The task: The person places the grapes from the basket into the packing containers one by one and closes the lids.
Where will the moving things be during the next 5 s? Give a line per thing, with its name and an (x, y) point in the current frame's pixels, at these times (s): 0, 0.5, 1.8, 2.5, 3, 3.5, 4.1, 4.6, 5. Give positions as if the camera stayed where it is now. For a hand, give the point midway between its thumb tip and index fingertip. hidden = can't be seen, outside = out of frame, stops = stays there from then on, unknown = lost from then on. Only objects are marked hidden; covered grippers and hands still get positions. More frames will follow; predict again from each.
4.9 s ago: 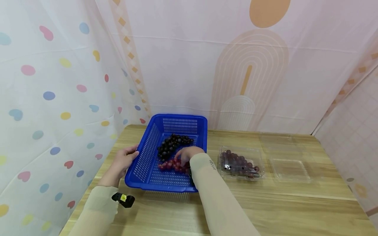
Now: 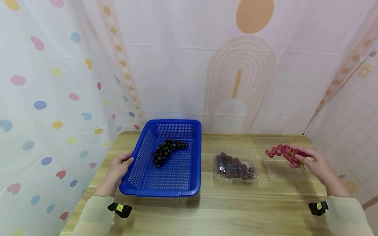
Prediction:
bunch of red grapes: (286, 153) (286, 158) (280, 167) (279, 167) (278, 164) (275, 161) (276, 160) (277, 163) (277, 163)
right hand: (283, 151) (283, 155) (276, 168) (279, 168) (274, 166) (272, 164) (273, 163) (277, 154) (281, 147)

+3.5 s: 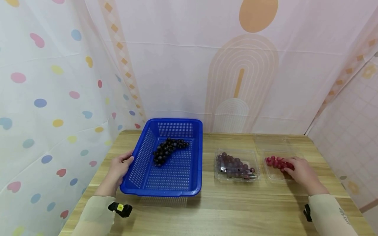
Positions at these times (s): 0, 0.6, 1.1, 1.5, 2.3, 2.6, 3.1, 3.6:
right hand: (274, 164) (275, 163) (279, 154) (283, 147) (235, 133) (214, 130) (188, 129) (169, 131)

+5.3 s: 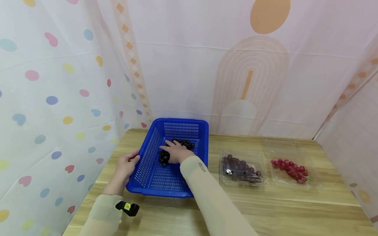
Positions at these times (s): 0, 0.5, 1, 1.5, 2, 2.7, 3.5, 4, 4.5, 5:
bunch of black grapes: (174, 149) (174, 150) (177, 153) (177, 159) (176, 160) stops
right hand: (157, 152) (160, 154) (162, 157) (165, 160) (166, 156) (166, 159) (166, 157) (165, 158) (167, 160) (163, 159)

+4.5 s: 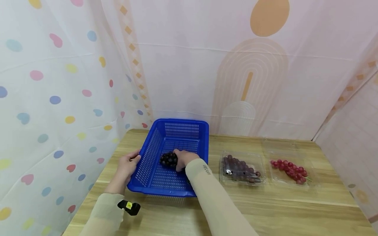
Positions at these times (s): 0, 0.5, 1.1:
bunch of black grapes: (174, 161) (174, 162) (170, 151)
right hand: (167, 160) (164, 159) (163, 150)

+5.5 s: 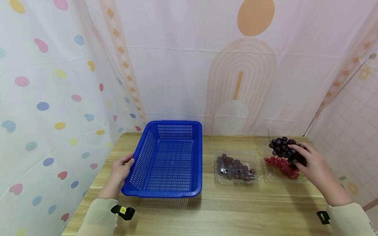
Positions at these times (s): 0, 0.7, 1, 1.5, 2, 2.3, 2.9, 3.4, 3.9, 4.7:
bunch of black grapes: (287, 150) (282, 161) (281, 164) (282, 164) (280, 167) (280, 168) (280, 170) (281, 171) stops
left hand: (126, 156) (126, 155) (126, 156) (126, 155) (126, 156) (126, 155) (126, 156) (126, 155) (126, 156) (144, 143)
right hand: (282, 153) (278, 163) (275, 165) (273, 162) (276, 166) (276, 169) (277, 171) (277, 171) (280, 165) (291, 175)

